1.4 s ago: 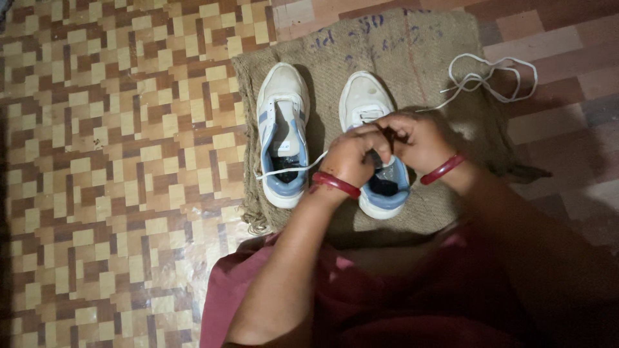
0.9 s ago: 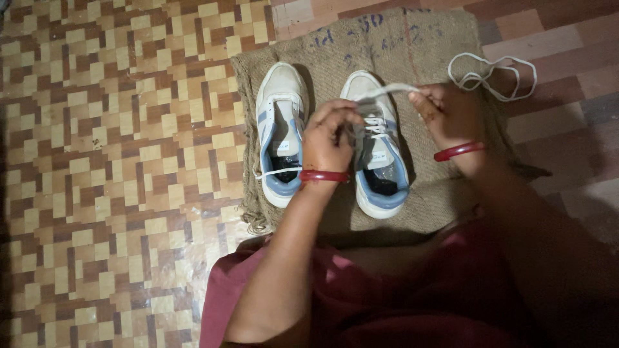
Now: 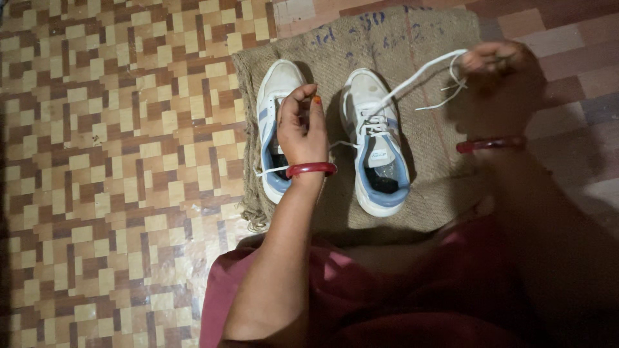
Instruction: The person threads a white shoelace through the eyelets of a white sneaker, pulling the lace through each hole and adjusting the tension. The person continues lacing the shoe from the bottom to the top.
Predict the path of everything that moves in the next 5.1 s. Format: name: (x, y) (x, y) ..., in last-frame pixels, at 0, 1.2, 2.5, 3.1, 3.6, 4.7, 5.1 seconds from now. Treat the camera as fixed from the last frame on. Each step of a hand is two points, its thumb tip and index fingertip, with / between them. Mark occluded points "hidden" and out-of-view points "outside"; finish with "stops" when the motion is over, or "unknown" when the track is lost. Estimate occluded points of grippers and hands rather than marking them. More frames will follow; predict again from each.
white shoelace: (382, 106) (366, 122) (380, 122) (372, 122) (380, 123) stops
left hand: (314, 100)/(310, 89) (369, 147)/(344, 122) (369, 156)/(341, 118) (375, 151)/(340, 119) (370, 148)/(344, 119) (377, 152)/(351, 126) (365, 149)/(346, 124)
right hand: (494, 55)/(489, 61) (378, 139)/(384, 130) (416, 109)/(414, 105) (378, 138)/(377, 129) (395, 112)/(396, 108) (383, 138)/(383, 131) (395, 118)/(401, 117)

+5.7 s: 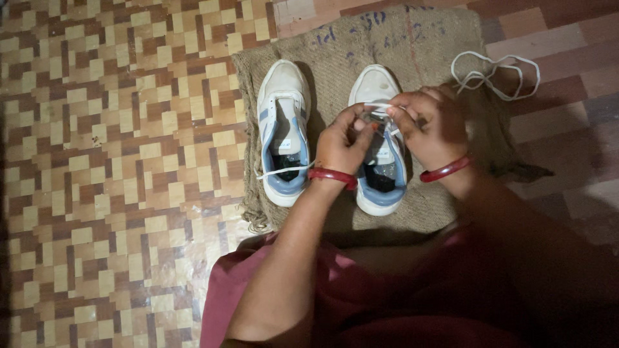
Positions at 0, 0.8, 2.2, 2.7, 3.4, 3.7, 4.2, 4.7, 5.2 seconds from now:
white shoelace: (379, 110) (370, 107) (370, 116) (373, 114) (372, 115) (373, 114) (378, 115) (387, 119) (386, 128)
left hand: (373, 129)/(369, 106) (287, 99)/(278, 84) (360, 131)/(356, 123) (362, 133)/(357, 130) (362, 136)/(358, 135) (370, 133)/(359, 141) (370, 136)/(355, 135) (368, 135)/(354, 134) (372, 157)/(344, 120)
right hand: (391, 112)/(395, 106) (391, 116)/(389, 100) (375, 138)/(379, 119) (377, 135)/(383, 117) (377, 140)/(381, 119) (378, 141)/(384, 123) (382, 138)/(386, 128) (493, 51)/(518, 72) (429, 120)/(436, 118)

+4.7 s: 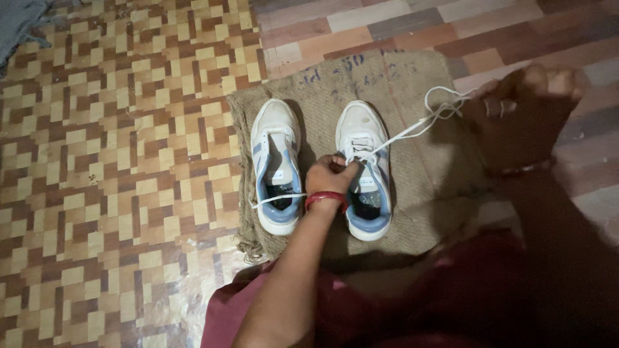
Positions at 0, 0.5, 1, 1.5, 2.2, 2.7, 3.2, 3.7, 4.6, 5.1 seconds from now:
white shoelace: (370, 151) (371, 159) (365, 155) (361, 161) (376, 150) (362, 157) stops
left hand: (355, 165)/(342, 165) (360, 185)/(332, 153) (345, 178)/(339, 171) (340, 176)/(336, 173) (374, 157)/(372, 145) (349, 169)/(354, 134) (372, 164)/(371, 152) (358, 160)/(358, 159) (372, 175)/(370, 171) (373, 174)/(370, 171)
right hand: (455, 93)/(478, 109) (408, 151)/(414, 148) (374, 164)/(380, 161) (366, 214)/(370, 209) (386, 152)/(383, 145) (375, 168)/(369, 164) (374, 165)/(374, 158) (369, 180)/(381, 162) (387, 174)/(383, 168) (385, 175)/(379, 168)

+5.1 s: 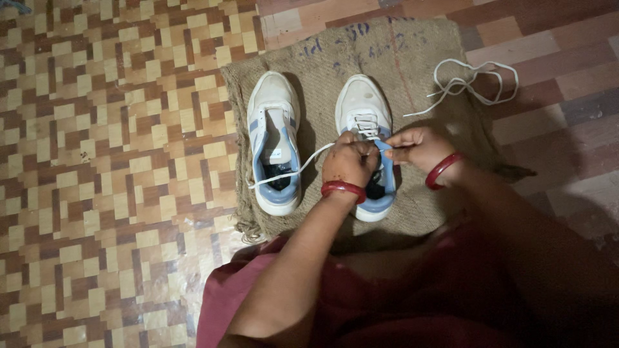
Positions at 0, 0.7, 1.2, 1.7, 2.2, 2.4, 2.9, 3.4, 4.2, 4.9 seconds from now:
white shoelace: (366, 131) (365, 131) (370, 129) (384, 142) (381, 139) (376, 133) (363, 131) (371, 132) (370, 133) (359, 136)
left hand: (376, 153)/(373, 150) (372, 152)/(368, 151) (379, 151)/(370, 130) (381, 157)/(378, 139) (378, 160)/(378, 138) (352, 144)/(346, 130) (342, 141)/(346, 142) (343, 147)/(341, 151) (372, 158)/(356, 140) (357, 149)/(368, 121)
right hand: (388, 155)/(382, 147) (386, 151)/(381, 149) (385, 149)/(382, 149) (480, 92)/(486, 90) (434, 114)/(433, 114) (413, 125)/(410, 123) (382, 146)/(381, 146) (389, 145)/(390, 149) (376, 154)/(382, 142) (374, 147)/(370, 136)

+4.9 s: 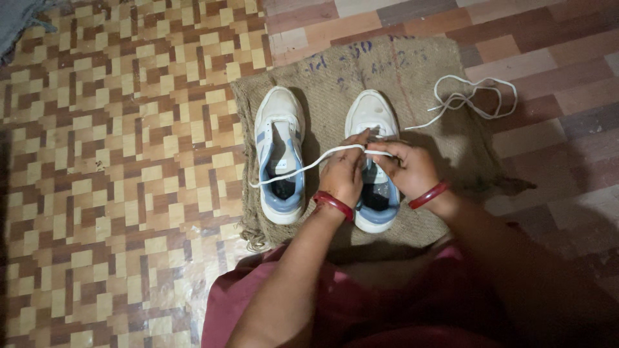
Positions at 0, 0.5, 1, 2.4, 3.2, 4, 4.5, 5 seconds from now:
white shoelace: (361, 147) (363, 141) (365, 145) (381, 145) (381, 144) (377, 147) (377, 149) (377, 154)
left hand: (359, 159)/(369, 133) (365, 157)/(359, 150) (370, 169)/(362, 163) (362, 153)/(360, 149) (363, 154)/(359, 149) (363, 155)/(359, 151) (359, 153)/(359, 148) (334, 157)/(339, 154)
right hand: (375, 158)/(371, 147) (375, 163)/(373, 158) (380, 168)/(359, 157) (488, 99)/(468, 104) (428, 132)/(430, 119) (389, 153)/(383, 143) (382, 157)/(386, 147) (404, 171)/(411, 165)

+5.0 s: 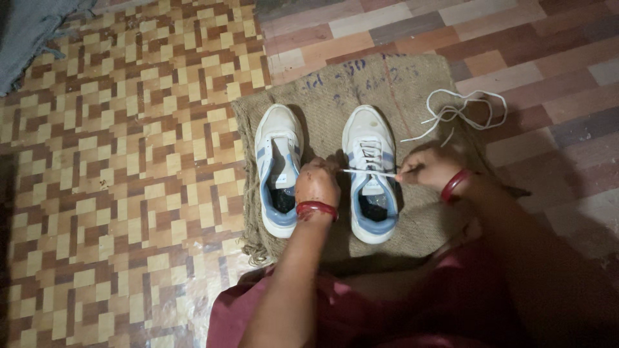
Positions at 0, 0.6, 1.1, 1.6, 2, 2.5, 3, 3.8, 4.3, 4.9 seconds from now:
white shoelace: (371, 166) (373, 167) (373, 166) (372, 165) (370, 165) (369, 167) (359, 164) (359, 161) (369, 163) (369, 161)
left hand: (329, 170)/(334, 167) (361, 177)/(354, 169) (373, 184)/(355, 166) (373, 188)/(352, 165) (372, 189)/(351, 166) (368, 180)/(353, 161) (368, 185)/(351, 164) (369, 191)/(361, 163) (370, 188)/(359, 161) (372, 184)/(356, 161)
right hand: (398, 182)/(404, 176) (374, 191)/(379, 159) (389, 191)/(386, 154) (389, 188)/(382, 157) (383, 190)/(381, 156) (375, 183)/(371, 153) (374, 178)/(356, 144) (371, 178)/(361, 146) (381, 188)/(380, 145) (381, 174)/(383, 164)

